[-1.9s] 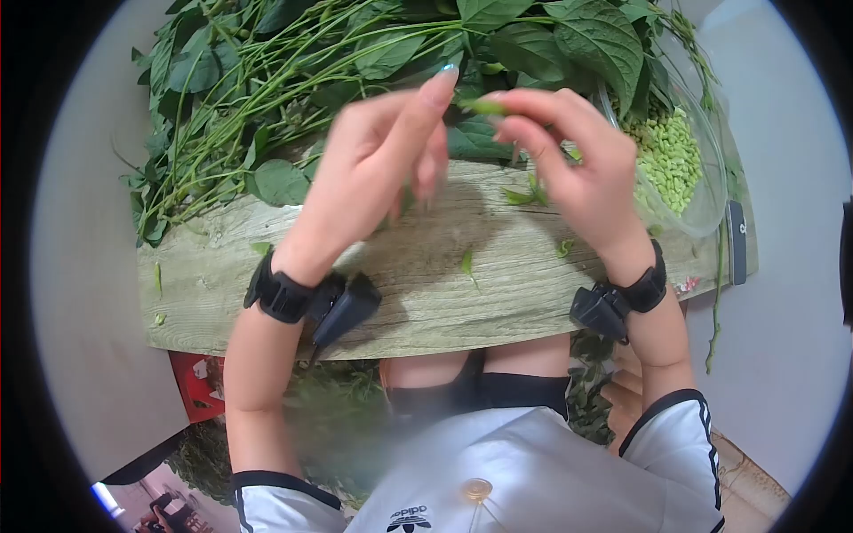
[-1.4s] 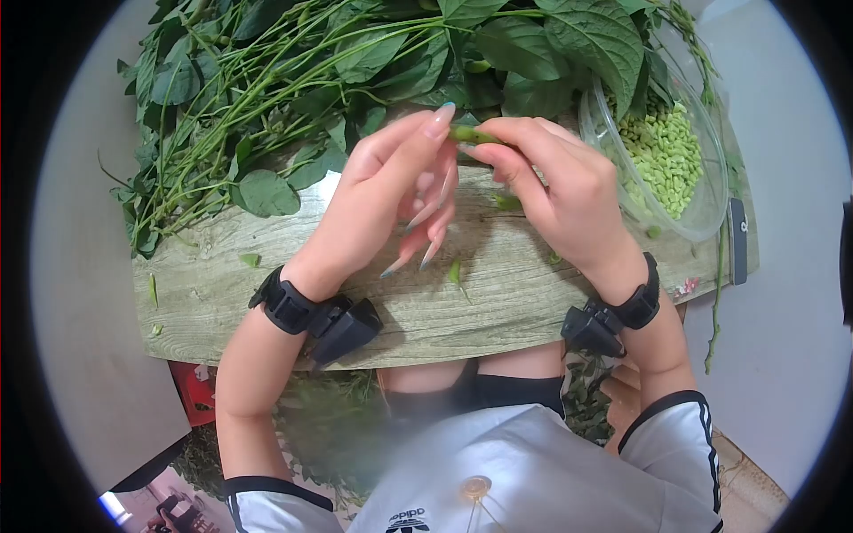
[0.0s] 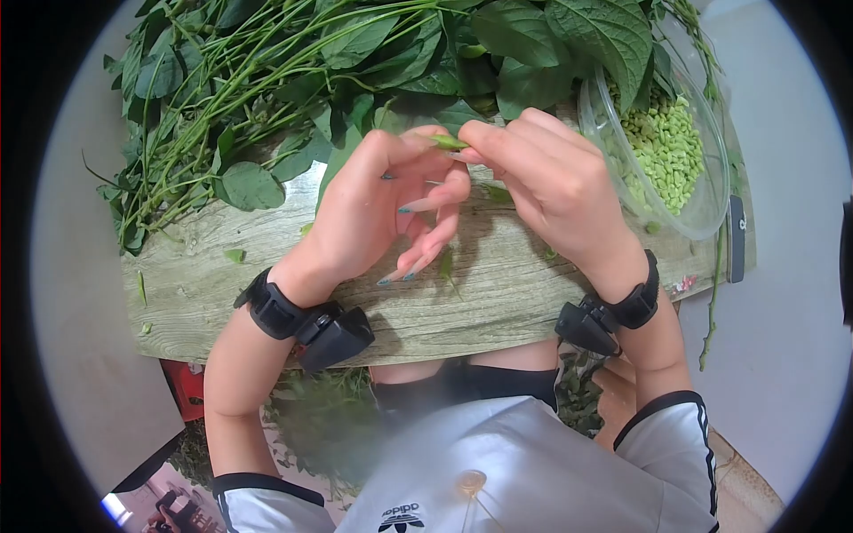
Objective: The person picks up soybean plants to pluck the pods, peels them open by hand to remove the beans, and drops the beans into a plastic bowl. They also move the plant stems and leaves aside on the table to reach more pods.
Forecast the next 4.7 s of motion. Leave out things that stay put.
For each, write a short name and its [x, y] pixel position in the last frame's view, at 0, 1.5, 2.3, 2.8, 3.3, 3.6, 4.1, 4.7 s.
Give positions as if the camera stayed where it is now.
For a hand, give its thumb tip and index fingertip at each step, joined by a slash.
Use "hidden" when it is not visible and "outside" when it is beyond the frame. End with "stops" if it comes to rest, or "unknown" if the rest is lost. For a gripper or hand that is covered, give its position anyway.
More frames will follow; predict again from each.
green soybean pod: [448, 141] [426, 117] [421, 134] [388, 104] [360, 85] [342, 97] [320, 124] [329, 91]
left hand: [415, 126]/[445, 169] [403, 90]/[394, 148] [389, 112]/[423, 123] [348, 90]/[373, 99] [316, 75]/[349, 83] [287, 70]/[303, 130] [284, 116]/[268, 165] [283, 91]/[292, 126]
right hand: [497, 166]/[469, 135] [531, 85]/[519, 116] [432, 164]/[456, 167] [515, 91]/[523, 87] [495, 139]/[527, 153] [449, 210]/[483, 190] [383, 116]/[338, 87] [332, 143]/[349, 121]

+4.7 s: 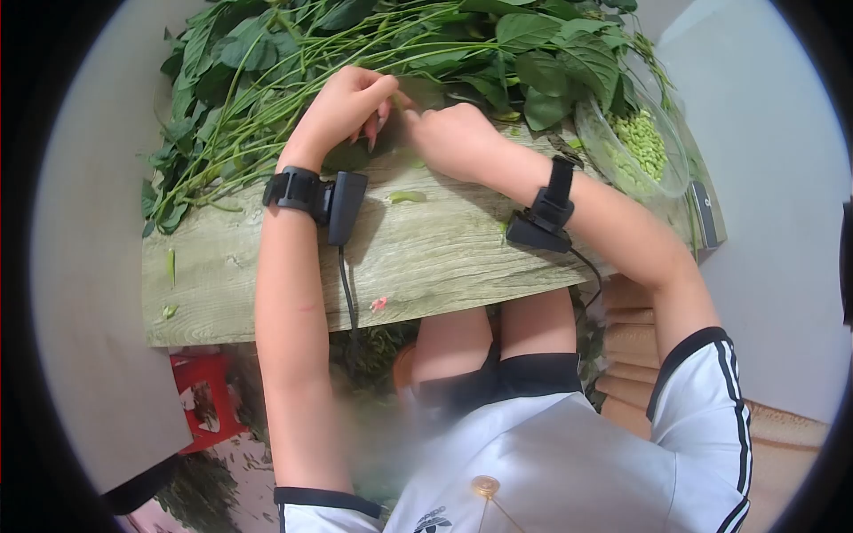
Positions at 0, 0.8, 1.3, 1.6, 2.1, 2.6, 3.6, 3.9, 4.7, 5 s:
green soybean pod: [403, 100] [491, 146] [491, 146] hidden hidden hidden hidden hidden hidden hidden
bunch of leafy soybean stems: [304, 80] [304, 80] [304, 80] [304, 80] [304, 80] [304, 80] [281, 52] outside [300, 89] [275, 119]
single leafy soybean stem: hidden [477, 45] [438, 30] outside outside hidden hidden hidden hidden hidden
left hand: [393, 83]/[390, 113] [470, 105]/[465, 103] [375, 56]/[366, 41] outside outside [237, 148]/[229, 94] [124, 193]/[108, 197] unknown
right hand: [409, 137]/[421, 123] [675, 157]/[672, 153] [683, 179]/[683, 175] [681, 167]/[677, 165] [634, 125]/[627, 134] [491, 65]/[497, 59] [456, 24]/outside outside [365, 86]/[332, 13] [308, 108]/[292, 92]

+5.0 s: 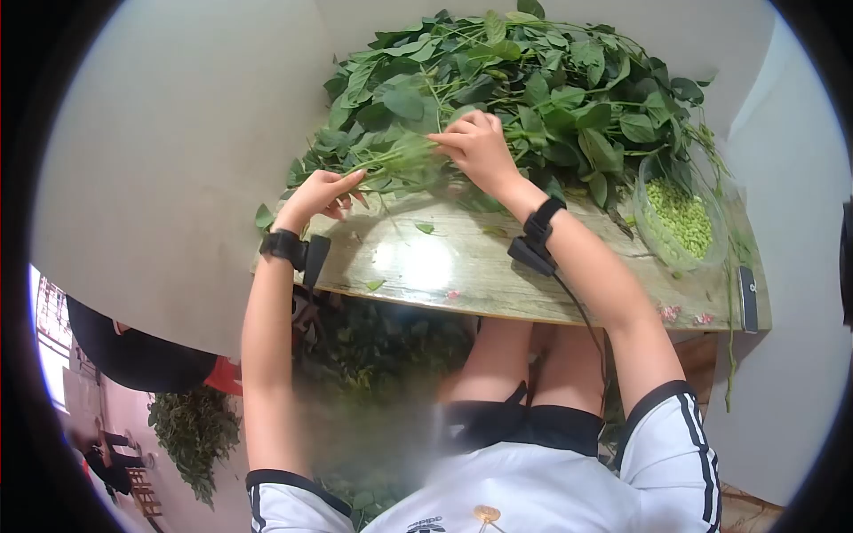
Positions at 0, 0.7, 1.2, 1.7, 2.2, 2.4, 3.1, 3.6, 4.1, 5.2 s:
green soybean pod: hidden [500, 109] [583, 177] [578, 186] [576, 188] [575, 193] [569, 193] [574, 196] [572, 196] [580, 194]
bunch of leafy soybean stems: [413, 155] [449, 158] [458, 159] stops
left hand: [365, 174]/[354, 195] [441, 173]/[433, 138] [580, 158]/[568, 189] [571, 171]/[568, 201] [570, 183]/[567, 206] [567, 186]/[564, 211] [564, 193]/[574, 210] [571, 197]/[568, 216] [573, 198]/[565, 215] [541, 172]/[553, 179]
right hand: [440, 153]/[432, 139] [505, 93]/[484, 96] [583, 163]/[564, 145] [573, 200]/[581, 186] [584, 204]/[584, 188] [584, 207]/[581, 191] [584, 208]/[581, 197] [576, 198]/[573, 207] [581, 197]/[578, 186] [586, 194]/[588, 171]

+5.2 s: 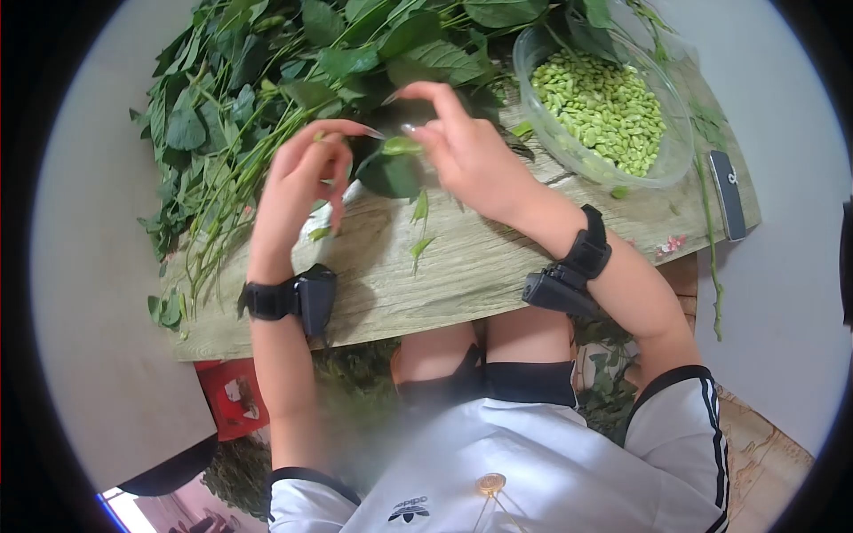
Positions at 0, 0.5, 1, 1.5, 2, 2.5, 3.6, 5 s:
green soybean pod: [400, 147] [401, 171] [402, 194] stops
bunch of leafy soybean stems: [273, 140] [273, 140] [273, 140] [273, 140] [273, 140] [273, 140] [271, 157] [221, 209]
left hand: [332, 140]/[362, 133] [590, 78]/[591, 26] [366, 473]/[430, 466] [249, 273]/[236, 234] [233, 183]/[216, 159] [211, 205]/[196, 194] [244, 184]/[235, 180] unknown
right hand: [415, 136]/[408, 97] [409, 154]/[402, 137] [394, 162]/[399, 154] [395, 160]/[400, 153] [399, 151]/[402, 149] [393, 146]/[393, 145] [328, 220]/[318, 192] [253, 125]/[261, 107]

